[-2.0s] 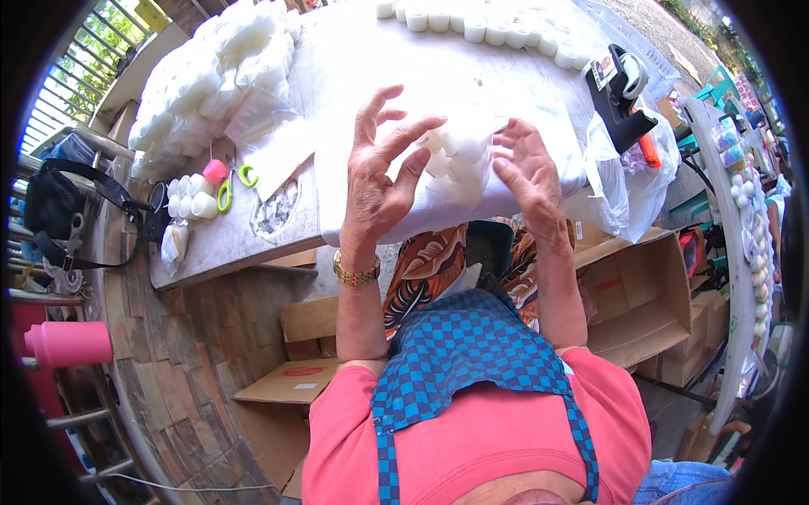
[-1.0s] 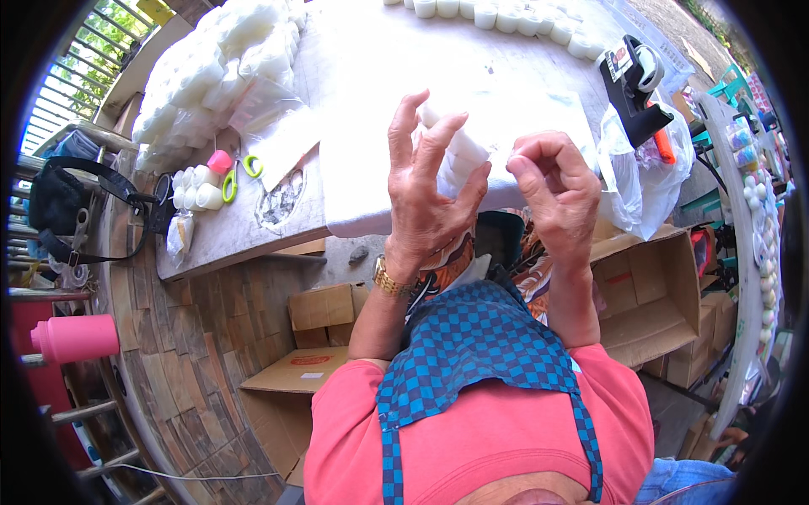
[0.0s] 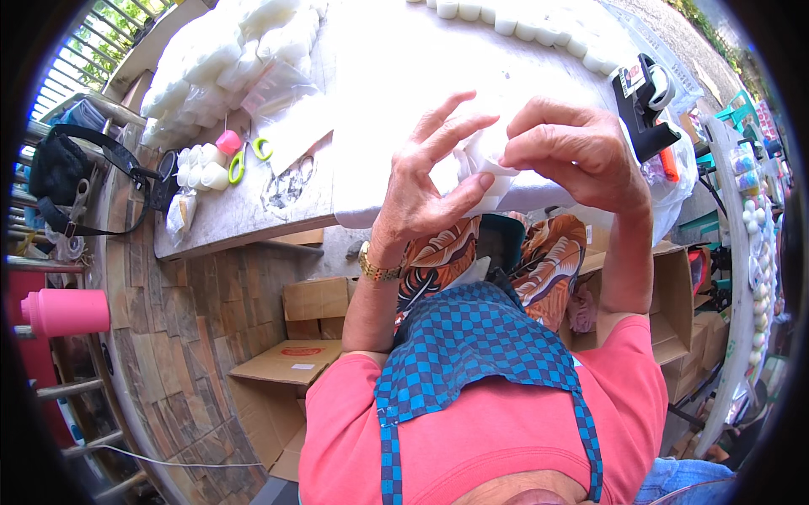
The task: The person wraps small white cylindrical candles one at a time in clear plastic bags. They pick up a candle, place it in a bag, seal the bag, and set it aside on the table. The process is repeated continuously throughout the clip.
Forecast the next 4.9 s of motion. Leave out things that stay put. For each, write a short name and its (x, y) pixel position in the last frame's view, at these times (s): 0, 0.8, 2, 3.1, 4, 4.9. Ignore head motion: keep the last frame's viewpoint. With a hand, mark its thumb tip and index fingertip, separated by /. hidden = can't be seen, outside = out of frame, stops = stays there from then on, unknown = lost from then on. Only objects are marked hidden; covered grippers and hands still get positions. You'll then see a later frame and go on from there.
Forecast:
wrapped pack of white candles: (487, 164) (485, 162) (487, 159) (466, 130) (446, 130) (455, 130)
left hand: (489, 180)/(488, 118) (483, 141)/(484, 103) (492, 136)/(498, 114) (483, 116)/(449, 72) (440, 108)/(417, 79) (445, 107)/(421, 84)
right hand: (515, 167)/(508, 155) (506, 126)/(509, 117) (499, 136)/(503, 112) (487, 109)/(488, 98) (655, 121)/(657, 107) (662, 152)/(673, 140)

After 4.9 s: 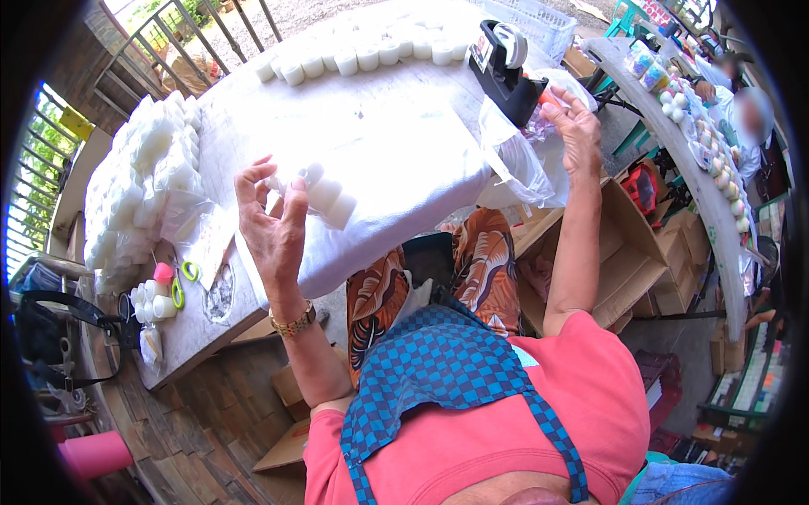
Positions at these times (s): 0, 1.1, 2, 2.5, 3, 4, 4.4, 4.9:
wrapped pack of white candles: (319, 197) (308, 204) (309, 200) (311, 203) (316, 197) (299, 198) (181, 138) (147, 152)
left hand: (300, 182)/(275, 170) (308, 187)/(272, 166) (323, 180)/(275, 164) (305, 182)/(290, 162) (326, 181)/(298, 152) (277, 202)/(220, 170) (267, 224)/(215, 208) (268, 227)/(224, 208)
right hand: (541, 103)/(549, 86) (333, 163)/(318, 124) (314, 168)/(322, 126) (322, 180)/(327, 146) (329, 183)/(342, 169) (314, 218)/(300, 164) (200, 147)/(187, 117) (163, 159)/(153, 142)

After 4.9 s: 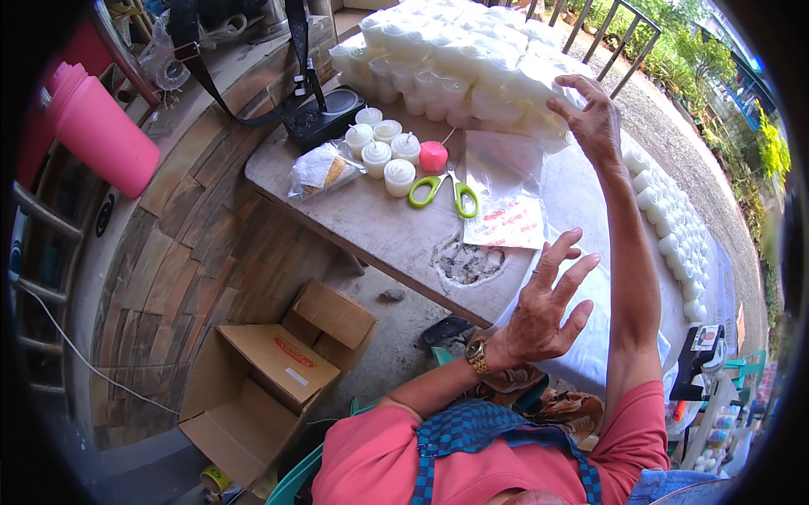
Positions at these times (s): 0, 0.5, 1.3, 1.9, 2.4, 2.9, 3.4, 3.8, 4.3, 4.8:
wrapped pack of white candles: (551, 78) (537, 87) stops
left hand: (585, 303)/(594, 254) (576, 296)/(584, 255) (494, 193)/(491, 185) (484, 174)/(482, 160) (374, 386)/(381, 378) (325, 400)/(328, 397) (328, 401)/(330, 399) (329, 405)/(331, 403) stops
right hand: (549, 101)/(557, 79) (638, 179)/(637, 175) (667, 306)/(665, 299) (656, 307)/(655, 302) (653, 315)/(651, 311) (643, 317)/(644, 313) stops

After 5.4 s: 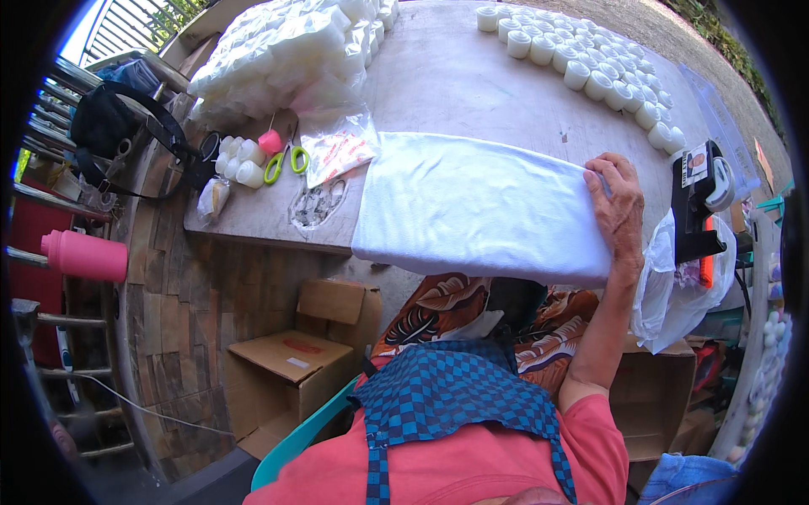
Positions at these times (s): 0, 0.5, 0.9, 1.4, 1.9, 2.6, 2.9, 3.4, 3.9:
white cloth: (483, 205) (483, 205) (483, 205) (483, 205) (483, 205) (483, 205) (503, 210) (504, 186) (508, 191)
clear plastic bag: hidden hidden hidden hidden (337, 133) (337, 133) (337, 133) (337, 133) (346, 118)
left hand: (349, 390)/(352, 389) (352, 396)/(356, 394) (362, 412)/(363, 411) (363, 177)/(363, 171) (341, 114)/(342, 109) (340, 104)/(342, 84) (399, 126)/(405, 122) (320, 105)/(318, 105) (346, 125)/(334, 116)
right hand: (593, 172)/(593, 166) (598, 170)/(598, 166) (598, 167)/(598, 161) (600, 168)/(598, 162) (604, 168)/(601, 163) (599, 168)/(607, 166) (617, 169)/(626, 170) (603, 157)/(609, 147) (510, 204)/(512, 186)

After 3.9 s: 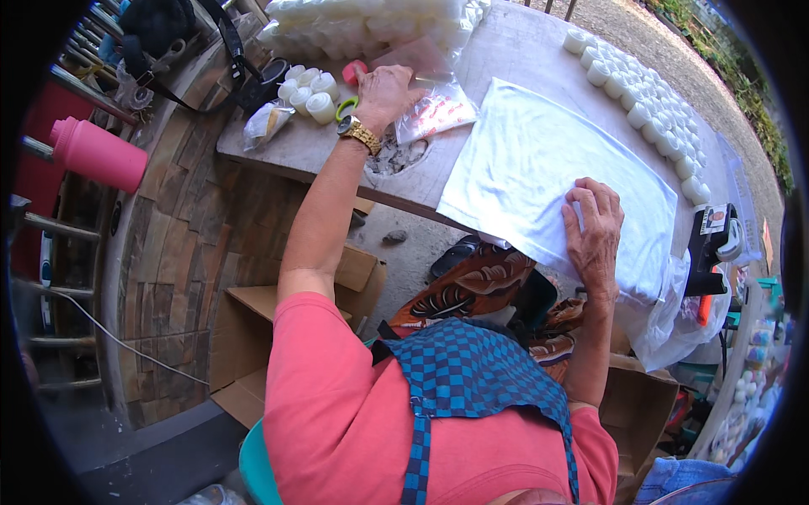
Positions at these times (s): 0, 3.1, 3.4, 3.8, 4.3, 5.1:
clear plastic bag: (425, 86) (554, 143) (561, 154) (569, 156) (558, 157) (571, 148)
small white candle: hidden (655, 179) (593, 205) (606, 203) (570, 204) (573, 177)
left hand: (421, 92)/(408, 81) (553, 197)/(539, 189) (562, 196)/(551, 189) (558, 189)/(552, 185) (560, 179)/(556, 180) (544, 184)/(567, 161)
right hand: (565, 207)/(571, 192) (646, 172)/(663, 165) (583, 205)/(599, 192) (590, 199)/(607, 190) (570, 214)/(580, 197) (572, 175)/(585, 170)

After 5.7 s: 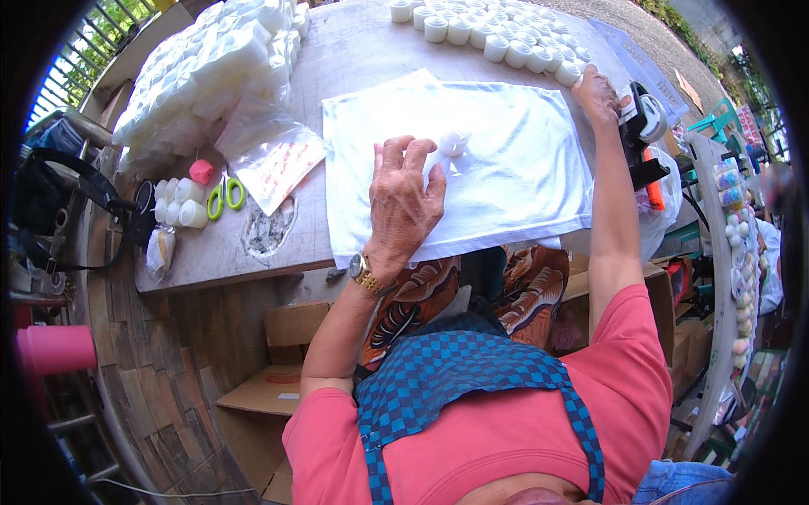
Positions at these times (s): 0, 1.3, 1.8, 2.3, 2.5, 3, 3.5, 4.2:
clear plastic bag: (423, 116) (406, 125) (396, 130) (394, 125) (398, 121) (411, 114) stops
small white candle: (583, 76) (424, 163) (414, 153) hidden hidden hidden hidden hidden
small white candle: hidden hidden hidden hidden (536, 59) (556, 72) (482, 159) (448, 138)
left hand: (434, 167)/(430, 146) (428, 148)/(423, 145) (435, 147)/(419, 137) (431, 155)/(403, 116) (437, 159)/(412, 117) (420, 165)/(407, 118) stops
right hand: (577, 85)/(590, 74) (451, 153)/(451, 128) (454, 143)/(451, 124) (456, 145)/(449, 116) (528, 60)/(542, 26) (541, 76)/(562, 60) (475, 170)/(491, 127) (440, 144)/(454, 122)

